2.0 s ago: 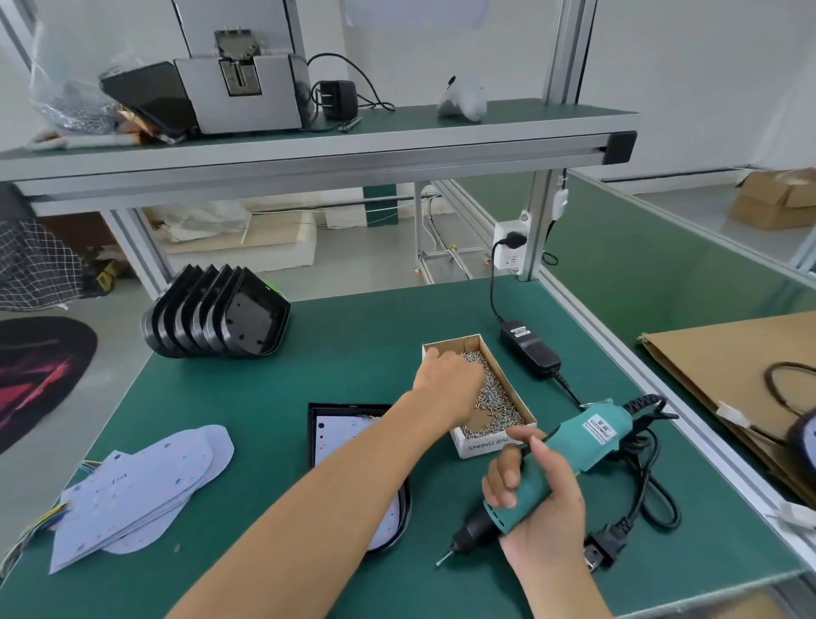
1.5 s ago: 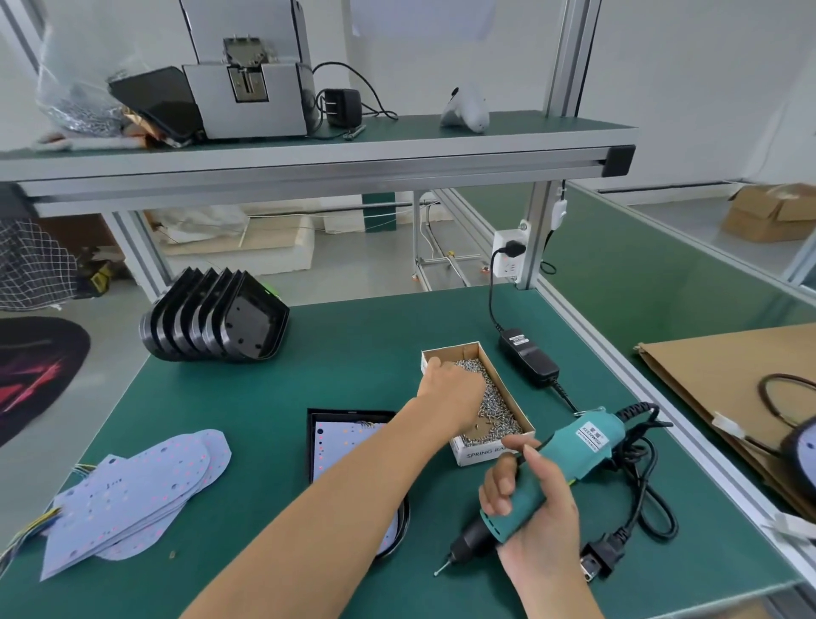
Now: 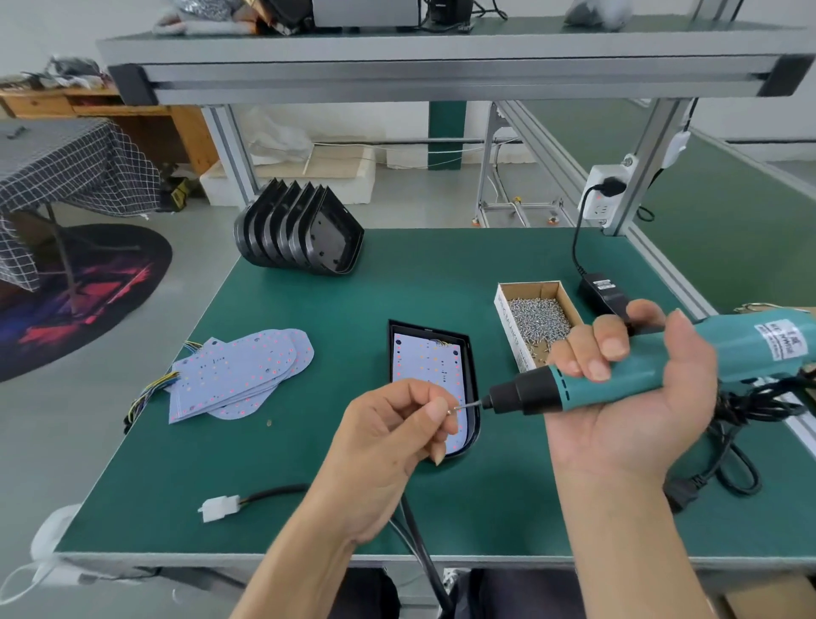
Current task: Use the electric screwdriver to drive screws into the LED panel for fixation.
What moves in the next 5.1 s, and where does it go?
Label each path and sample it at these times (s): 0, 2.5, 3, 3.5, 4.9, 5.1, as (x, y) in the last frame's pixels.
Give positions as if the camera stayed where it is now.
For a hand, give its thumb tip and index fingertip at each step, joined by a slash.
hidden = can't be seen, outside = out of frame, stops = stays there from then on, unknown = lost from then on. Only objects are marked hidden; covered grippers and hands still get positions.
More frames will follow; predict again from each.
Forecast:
teal electric screwdriver: (657, 364) (608, 377) (604, 372) (600, 367) (530, 357) (523, 355)
small silver screw: (455, 408) hidden hidden (448, 408) (427, 423) (425, 423)
right hand: (655, 317)/(624, 316) (610, 327)/(599, 331) unknown

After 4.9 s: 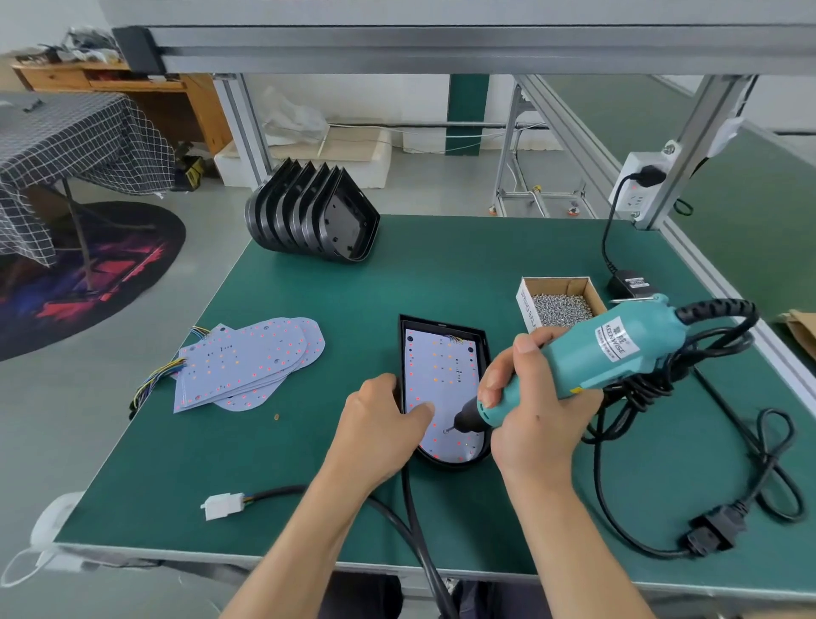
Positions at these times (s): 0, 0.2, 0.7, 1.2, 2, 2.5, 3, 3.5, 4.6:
teal electric screwdriver: (565, 365) (558, 362) (552, 359) (553, 358) (698, 433) (683, 442) (677, 438) (674, 438) (692, 378)
left hand: (422, 400)/(395, 413) (422, 400)/(393, 412) (422, 401)/(396, 414) (421, 402)/(395, 416) (448, 342)/(441, 350) (571, 348)/(570, 354) (574, 352)/(572, 356) (578, 347)/(577, 352) (475, 407)/(465, 414)
right hand: (517, 339)/(530, 344) (510, 338)/(521, 346) (505, 337)/(516, 344) (505, 335)/(515, 345) (678, 391)/(662, 392) (661, 400)/(653, 400) (653, 399)/(646, 400) (647, 399)/(641, 400) (698, 332)/(677, 333)

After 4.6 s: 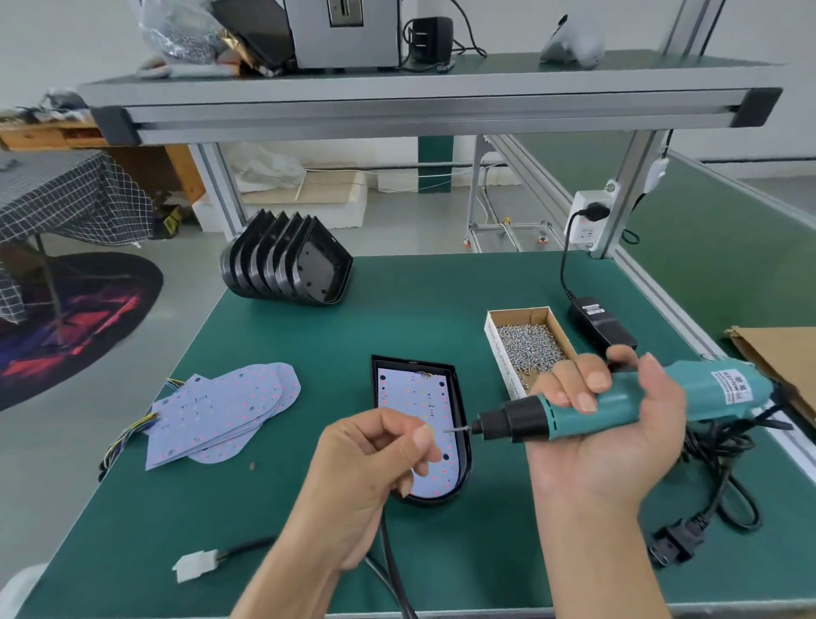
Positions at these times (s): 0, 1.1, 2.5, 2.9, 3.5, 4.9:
teal electric screwdriver: (627, 401) (619, 414) (554, 330) (562, 334) (555, 334) (562, 334)
small silver screw: hidden (457, 441) (450, 387) stops
left hand: (435, 442)/(430, 450) (454, 453)/(443, 440) (411, 408)/(391, 396) (412, 404)/(389, 388) (412, 403)/(392, 390) (415, 404)/(395, 384)
right hand: (629, 358)/(609, 361) (626, 367)/(608, 372) (526, 306)/(535, 311) (533, 308)/(538, 313) (518, 311)/(525, 321) (526, 311)/(535, 319)

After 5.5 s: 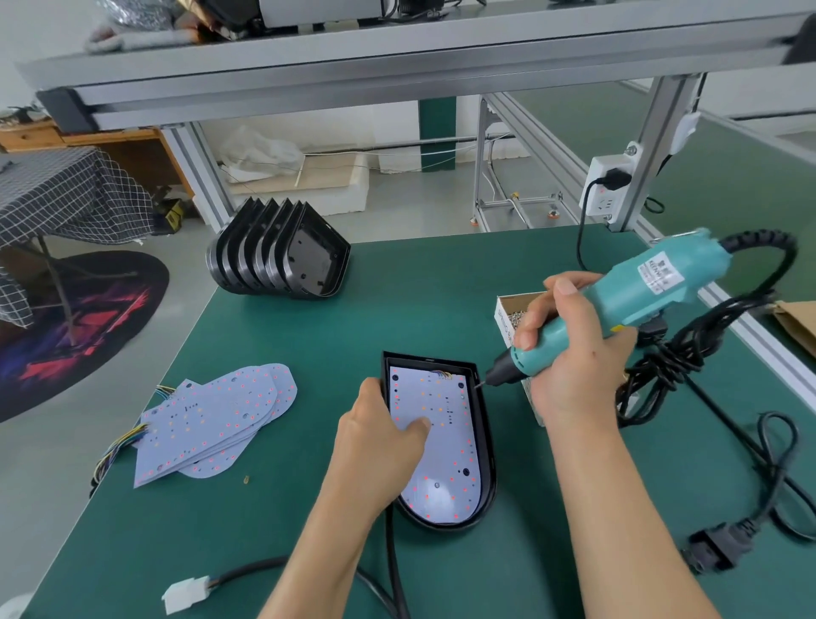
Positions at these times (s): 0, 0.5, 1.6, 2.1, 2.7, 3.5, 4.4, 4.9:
teal electric screwdriver: (602, 310) (747, 362) (794, 380) (694, 355) (664, 351) (659, 353) (608, 330) (537, 322)
small silver screw: hidden hidden hidden (470, 381) (453, 384) (453, 390) (426, 373) (397, 386)
left hand: (423, 413)/(397, 407) (511, 343)/(511, 351) (556, 332)/(559, 334) (462, 364)/(459, 389) (443, 367)/(445, 401) (436, 363)/(439, 414) (339, 363)/(358, 367) (402, 416)/(381, 432)
right hand: (554, 285)/(558, 293) (760, 311)/(746, 313) (787, 334)/(775, 332) (688, 304)/(669, 308) (660, 302)/(637, 305) (645, 308)/(621, 311) (583, 294)/(570, 298) (500, 294)/(502, 301)

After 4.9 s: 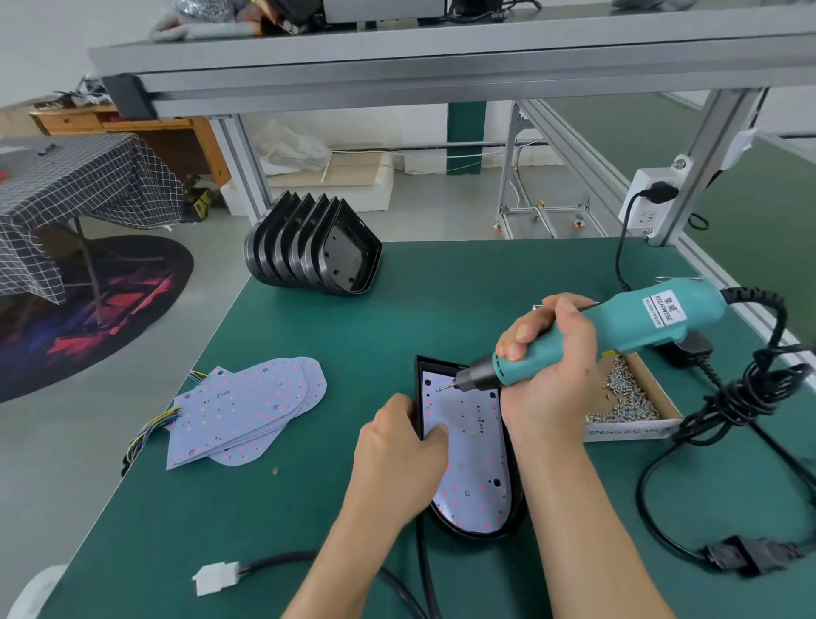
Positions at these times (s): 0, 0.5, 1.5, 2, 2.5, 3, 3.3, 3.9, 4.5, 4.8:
teal electric screwdriver: (589, 336) (587, 334) (583, 331) (587, 329) (587, 328) (584, 330) (626, 307) (522, 430) (511, 439) (591, 515)
black housing with LED panel and cable: (468, 448) (472, 446) (473, 446) (475, 447) (476, 449) (473, 450) (467, 452) (421, 433) (394, 378) (372, 343)
left hand: (435, 421)/(414, 435) (438, 417)/(422, 431) (438, 415)/(419, 432) (441, 415)/(420, 434) (441, 417)/(420, 436) (438, 418)/(418, 437) (428, 422)/(411, 438) (391, 410)/(395, 406) (361, 367)/(364, 348) (337, 344)/(338, 324)
right hand: (551, 304)/(552, 311) (546, 303)/(549, 310) (535, 301)/(541, 312) (537, 301)/(545, 310) (531, 299)/(543, 311) (535, 300)/(532, 302) (566, 270)/(560, 278) (507, 447)/(527, 435) (489, 438)/(521, 403) outside/(429, 554)

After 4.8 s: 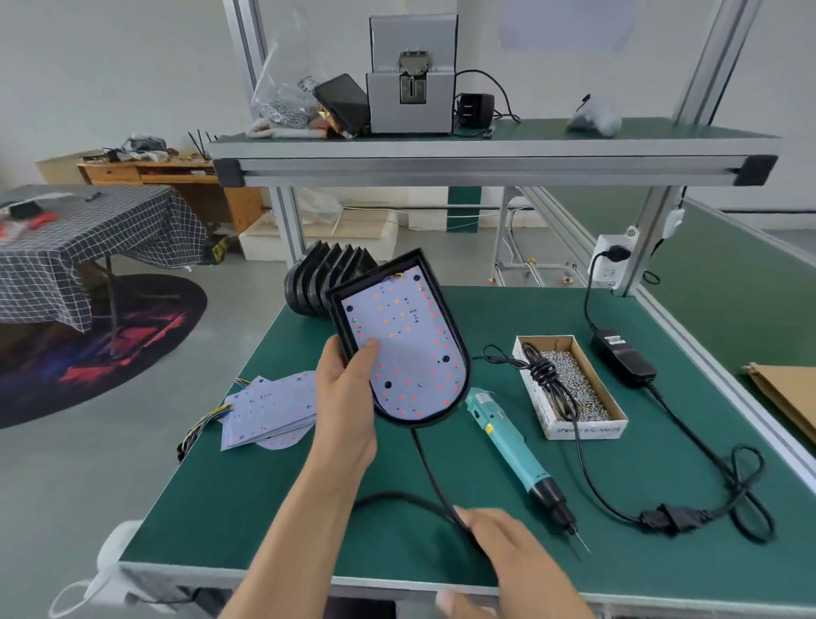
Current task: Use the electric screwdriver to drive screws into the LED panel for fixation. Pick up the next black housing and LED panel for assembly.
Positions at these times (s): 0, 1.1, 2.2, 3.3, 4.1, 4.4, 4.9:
black housing with LED panel and cable: (402, 340) (433, 430) outside outside outside hidden hidden
left hand: (373, 345)/(374, 331) (404, 398)/(425, 397) outside outside (769, 421)/(807, 429) (396, 369)/(429, 386) (378, 403)/(370, 428)
right hand: (432, 567)/(435, 499) (449, 407)/(449, 371) outside outside outside (469, 370)/(464, 361) (389, 369)/(387, 365)

